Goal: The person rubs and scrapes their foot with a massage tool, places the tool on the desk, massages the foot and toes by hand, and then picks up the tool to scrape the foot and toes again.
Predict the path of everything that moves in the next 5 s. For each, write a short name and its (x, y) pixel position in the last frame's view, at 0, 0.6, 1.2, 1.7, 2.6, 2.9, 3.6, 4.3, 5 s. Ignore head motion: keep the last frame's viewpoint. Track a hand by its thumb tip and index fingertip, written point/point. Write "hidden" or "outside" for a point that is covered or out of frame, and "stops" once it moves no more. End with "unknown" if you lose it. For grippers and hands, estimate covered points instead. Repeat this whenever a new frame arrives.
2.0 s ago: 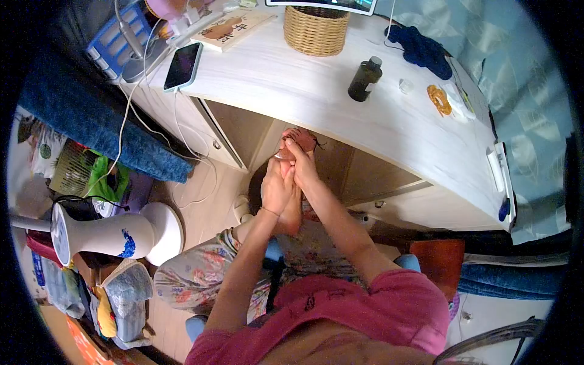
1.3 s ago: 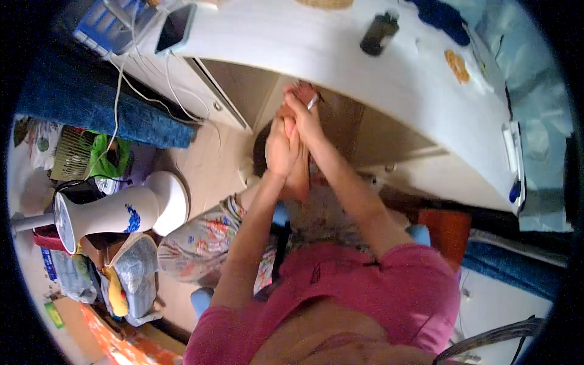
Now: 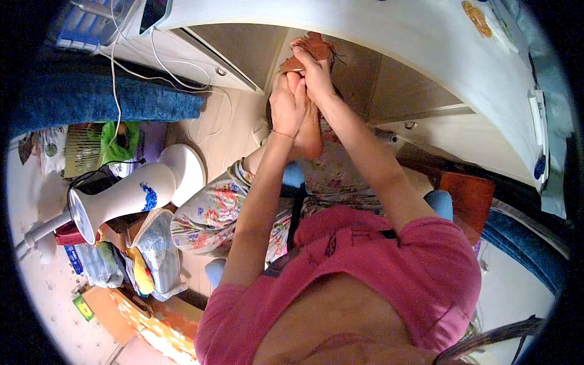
reddish-brown comb-shaped massage tool: (309, 52) (307, 51) (322, 56) (319, 65) (324, 74) (323, 72) (325, 73) (319, 63) (311, 60)
right hand: (298, 47)/(296, 43) (298, 48)/(294, 44) (313, 50)/(308, 49) (308, 63)/(305, 62) (310, 70)/(310, 66) (309, 70)/(309, 65) (311, 70)/(310, 65) (306, 70)/(303, 64) (302, 67)/(296, 62)

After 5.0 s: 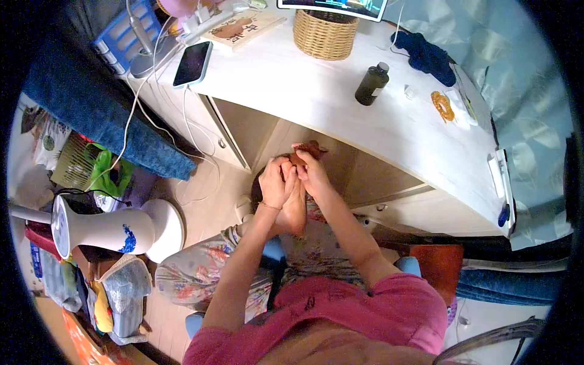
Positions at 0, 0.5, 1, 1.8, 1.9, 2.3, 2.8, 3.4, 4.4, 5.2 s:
reddish-brown comb-shaped massage tool: (307, 151) (313, 156) (314, 161) (316, 158) (309, 157) (315, 163) (313, 160) (316, 159) stops
left hand: (294, 169)/(286, 163) (300, 171)/(291, 164) (298, 172)/(290, 165) (299, 172)/(292, 165) (298, 173)/(290, 166) (298, 174)/(289, 165) (304, 177)/(288, 164) (310, 184)/(289, 161) stops
right hand: (299, 157)/(295, 152) (304, 156)/(299, 155) (304, 158)/(301, 154) (309, 157)/(307, 153) (303, 155)/(302, 151) (305, 163)/(304, 159) (306, 161)/(304, 158) (306, 158)/(304, 154) (307, 162)/(307, 156) (311, 158)/(310, 154)

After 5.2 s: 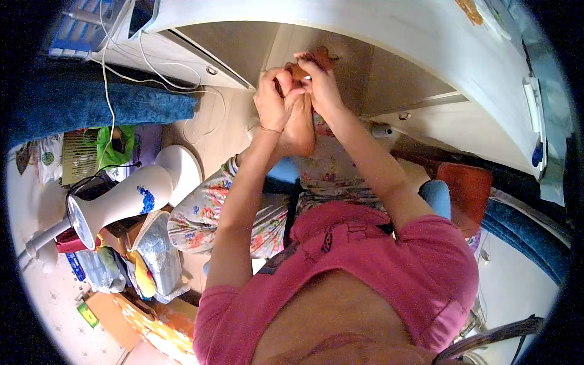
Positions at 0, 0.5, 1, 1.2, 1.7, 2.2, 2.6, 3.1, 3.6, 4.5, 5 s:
reddish-brown comb-shaped massage tool: (315, 62) (314, 72) (315, 62) (317, 75) (307, 60) (313, 59) (311, 60) (318, 56) (310, 55) (303, 59) (304, 60)
left hand: (309, 89)/(280, 70) (307, 91)/(279, 72) (309, 90)/(280, 71) (304, 88)/(277, 72) (306, 89)/(280, 72) (306, 85)/(285, 72) (303, 88)/(283, 75) (286, 67)/(285, 65) (272, 63)/(281, 68) (270, 65)/(281, 72) (268, 64)/(279, 73)
right hand: (304, 61)/(302, 56) (304, 65)/(301, 60) (305, 61)/(303, 54) (307, 67)/(306, 62) (296, 62)/(292, 58) (301, 64)/(294, 61) (301, 59)/(296, 54) (302, 57)/(302, 54) (291, 59)/(291, 55) (289, 61)/(290, 55) (289, 62)/(289, 60)

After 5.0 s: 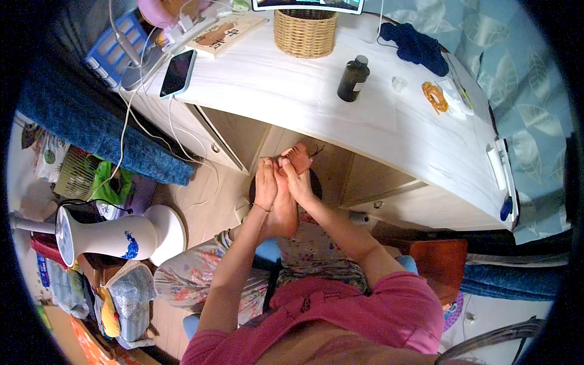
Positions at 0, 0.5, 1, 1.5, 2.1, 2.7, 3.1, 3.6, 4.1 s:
reddish-brown comb-shaped massage tool: (297, 159) (305, 158) (299, 159) (296, 160) (291, 162) (298, 160) (311, 164) (299, 161) (296, 159)
left hand: (268, 159)/(276, 167) (281, 157)/(286, 165) (271, 158)/(277, 168) (268, 162)/(275, 169) (267, 161)/(274, 167) (270, 162)/(276, 169) (285, 162)/(289, 168) (271, 158)/(278, 170) (269, 158)/(279, 168)
right hand: (285, 159)/(285, 157) (296, 154)/(295, 151) (289, 158)/(290, 157) (286, 159)/(284, 157) (285, 160)/(282, 158) (285, 160)/(287, 156) (302, 159)/(296, 158) (290, 159)/(288, 158) (285, 159)/(284, 156)

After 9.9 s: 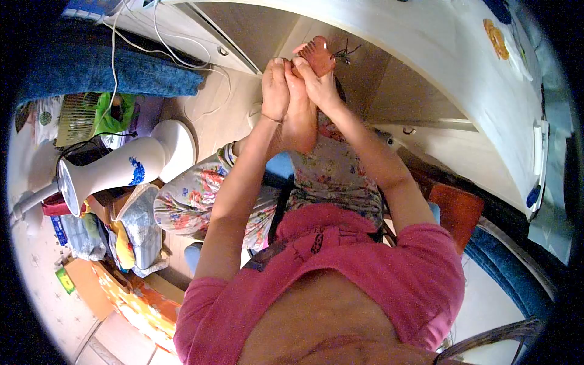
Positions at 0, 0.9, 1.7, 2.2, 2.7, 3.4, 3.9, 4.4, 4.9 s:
reddish-brown comb-shaped massage tool: (316, 57) (319, 56) (316, 58) (322, 56) (316, 58) (321, 60) (316, 65) (328, 59) (320, 62)

